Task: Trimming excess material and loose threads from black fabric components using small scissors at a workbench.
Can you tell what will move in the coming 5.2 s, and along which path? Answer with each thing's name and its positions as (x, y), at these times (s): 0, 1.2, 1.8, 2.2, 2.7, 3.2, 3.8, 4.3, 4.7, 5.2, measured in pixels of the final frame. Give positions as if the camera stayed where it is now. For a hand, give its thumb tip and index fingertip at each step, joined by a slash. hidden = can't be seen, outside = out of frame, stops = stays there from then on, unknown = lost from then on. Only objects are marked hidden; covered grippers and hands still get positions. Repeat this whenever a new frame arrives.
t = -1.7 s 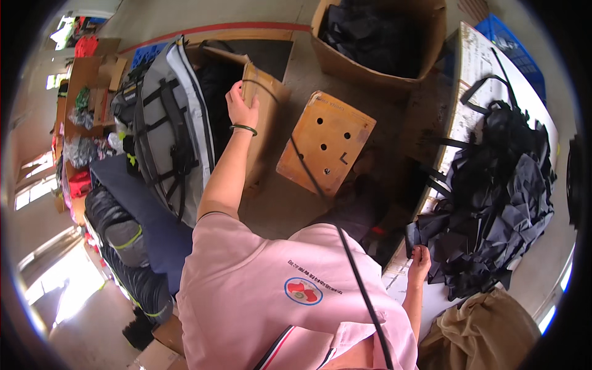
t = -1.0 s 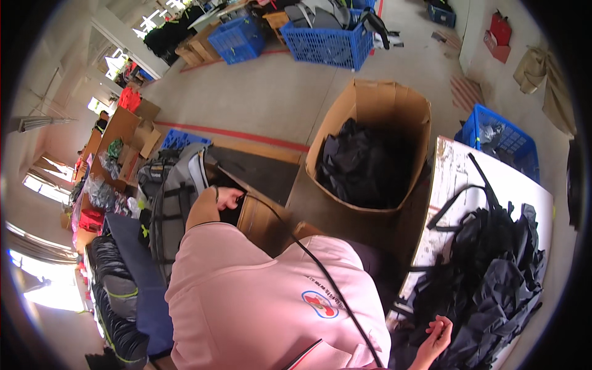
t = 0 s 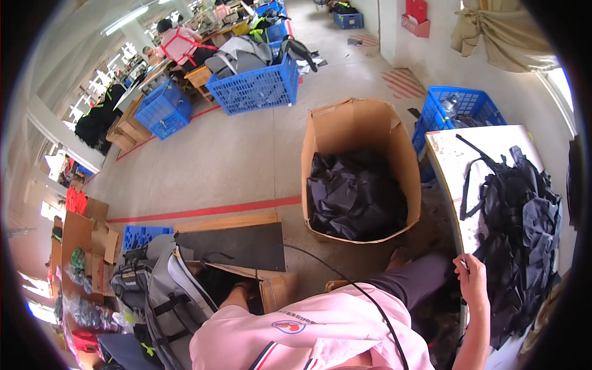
small black thread snips: hidden (536, 305) hidden hidden hidden hidden (497, 331) (490, 334) (491, 331) (487, 357)
black mesh pouch with strap: hidden (497, 269) hidden hidden outside hidden hidden hidden hidden hidden
black fabric piece: hidden hidden hidden hidden hidden hidden hidden (487, 311) (487, 311) (492, 324)
left hand: (254, 282)/(254, 284) (506, 249)/(514, 233) unknown
right hand: (460, 265)/(459, 263) (527, 298)/(543, 285) unknown

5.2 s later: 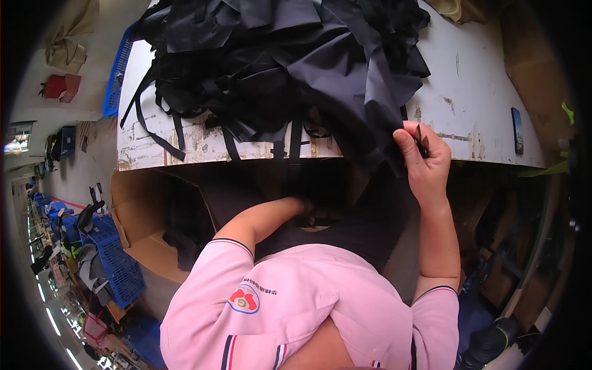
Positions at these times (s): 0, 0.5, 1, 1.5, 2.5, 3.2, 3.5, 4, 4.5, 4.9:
small black thread snips: (420, 142) (381, 251) (346, 263) (413, 249) (552, 179) (393, 221) (369, 209) (378, 205) (380, 214) (388, 231)
black fabric piece: (361, 102) (316, 148) (304, 154) (283, 133) (250, 93) (297, 166) (275, 169) (320, 201) (324, 208) (308, 206)
left hand: (309, 219)/(310, 212) (274, 169)/(277, 168) (335, 126)/(319, 87) (293, 88)/(293, 82) (145, 165)/(186, 90) (224, 160)/(229, 158) (205, 245)/(154, 225) (311, 222)/(299, 202) (304, 223)/(307, 215) (272, 204)/(276, 207)
right hand: (397, 134)/(400, 131) (356, 254)/(358, 246) (339, 270)/(337, 258) (354, 356)/(347, 347) (547, 172)/(533, 157) (329, 227)/(343, 222) (320, 215)/(331, 210) (329, 212)/(345, 209) (340, 219)/(351, 192) (342, 246)/(346, 239)

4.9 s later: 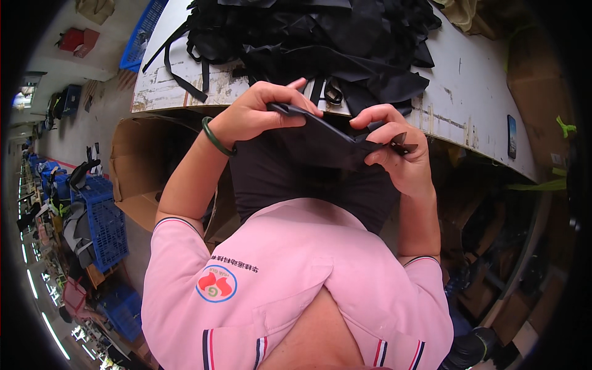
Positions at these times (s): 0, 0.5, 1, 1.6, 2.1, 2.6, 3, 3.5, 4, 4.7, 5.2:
small black thread snips: (401, 145) (390, 127) (383, 112) (364, 106) (342, 128) (344, 133) (348, 135) (359, 136) (357, 153) (358, 162) (355, 171)
black fabric piece: (326, 142) (340, 141) (339, 139) (330, 143) (322, 128) (327, 133) (330, 137) (329, 148) (328, 160) (317, 179) (308, 183)
left hand: (301, 122)/(304, 124) (341, 130)/(343, 113) (336, 132)/(339, 124) (328, 142)/(332, 134) (323, 125)/(324, 116) (326, 133)/(330, 124) (327, 138)/(333, 128) (327, 144)/(331, 136) (328, 154)/(333, 148) (321, 161)/(326, 157) (316, 166)/(326, 168)
right hand: (361, 158)/(366, 149) (357, 129)/(363, 120) (356, 121)/(355, 119) (348, 115)/(346, 111) (338, 146)/(336, 152) (329, 144)/(338, 146) (334, 142)/(340, 149) (350, 147)/(355, 158) (344, 166)/(359, 163) (352, 179)/(362, 179) (351, 191)/(363, 184)

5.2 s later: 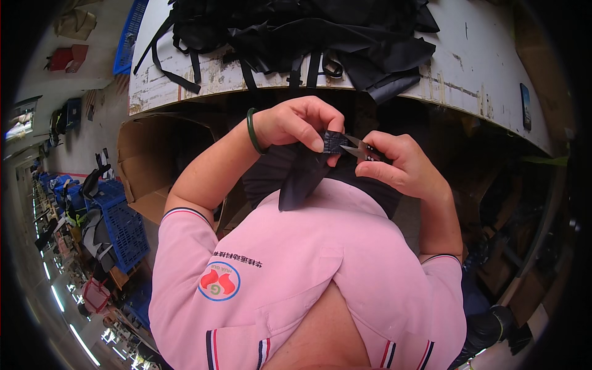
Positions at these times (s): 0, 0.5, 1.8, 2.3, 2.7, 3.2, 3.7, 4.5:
small black thread snips: (362, 150) (366, 152) (361, 155) (370, 151) (365, 130) (371, 129) (369, 130) (366, 125)
black fabric piece: (310, 168) (311, 169) (311, 176) (310, 179) (342, 135) (341, 138) (342, 138) (336, 138)
left hand: (316, 149)/(328, 149) (318, 149)/(328, 148) (327, 160)/(336, 161) (333, 162)/(338, 161) (347, 121)/(351, 114) (346, 126)/(352, 118) (346, 128)/(353, 117) (334, 126)/(341, 115)
right hand: (358, 172)/(371, 163) (362, 171)/(371, 168) (361, 177)/(376, 161) (367, 170)/(381, 157) (355, 150)/(374, 133) (360, 149)/(377, 140) (356, 147)/(376, 137) (358, 141)/(376, 133)

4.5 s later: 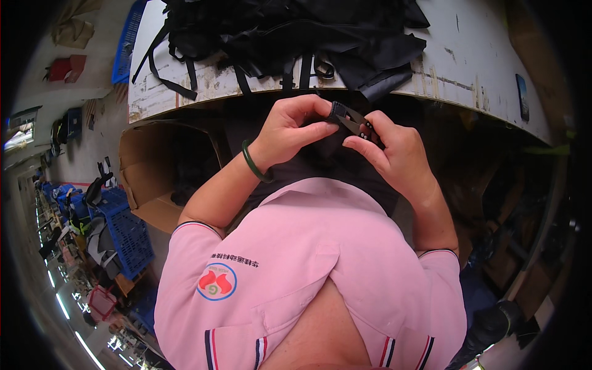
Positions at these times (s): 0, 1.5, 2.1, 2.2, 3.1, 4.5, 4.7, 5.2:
small black thread snips: (358, 125) (414, 20) (417, 73) (443, 71) (411, 79) (401, 92) (394, 87) (390, 93)
black fabric piece: hidden (369, 62) (326, 89) (346, 85) (339, 89) (348, 115) (352, 112) (343, 116)
left hand: (327, 127)/(333, 116) (380, 84)/(377, 46) (326, 121)/(324, 99) (326, 157)/(335, 137) (322, 98)/(307, 43) (336, 104)/(341, 74) (357, 122)/(350, 90) (335, 107)/(336, 96)
right hand: (350, 141)/(369, 132) (383, 12)/(395, 10) (383, 72)/(389, 78) (406, 64)/(413, 67) (368, 82)/(386, 77) (370, 101)/(371, 91) (364, 97)/(364, 92) (360, 95)/(356, 87)

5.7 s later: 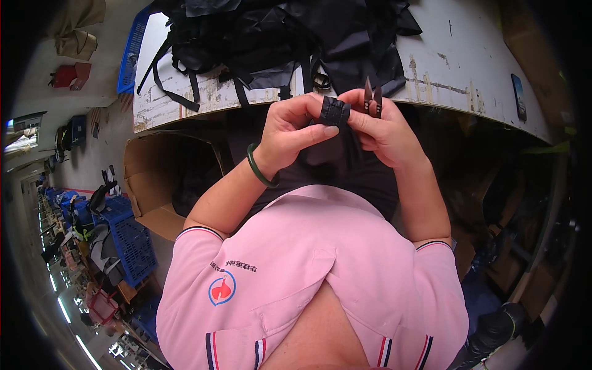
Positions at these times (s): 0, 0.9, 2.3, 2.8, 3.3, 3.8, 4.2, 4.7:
small black thread snips: (373, 98) (347, 125) (357, 139) (359, 142) (358, 156) (354, 163) (355, 162) (354, 137)
black fabric piece: (333, 134) (329, 123) (333, 143) (334, 153) (326, 178) (321, 191) (319, 192) (336, 145)
left hand: (331, 133)/(328, 128) (330, 122)/(330, 111) (328, 142)/(332, 133) (329, 152)/(335, 145) (317, 159)/(327, 156) (317, 171)/(329, 170) (320, 176)/(330, 174) (337, 132)/(344, 123)
right hand: (346, 109)/(339, 107) (334, 136)/(341, 145) (345, 153)/(363, 155) (351, 156)/(362, 157) (355, 177)/(373, 168) (353, 183)/(372, 172) (355, 180)/(374, 170) (347, 157)/(366, 145)

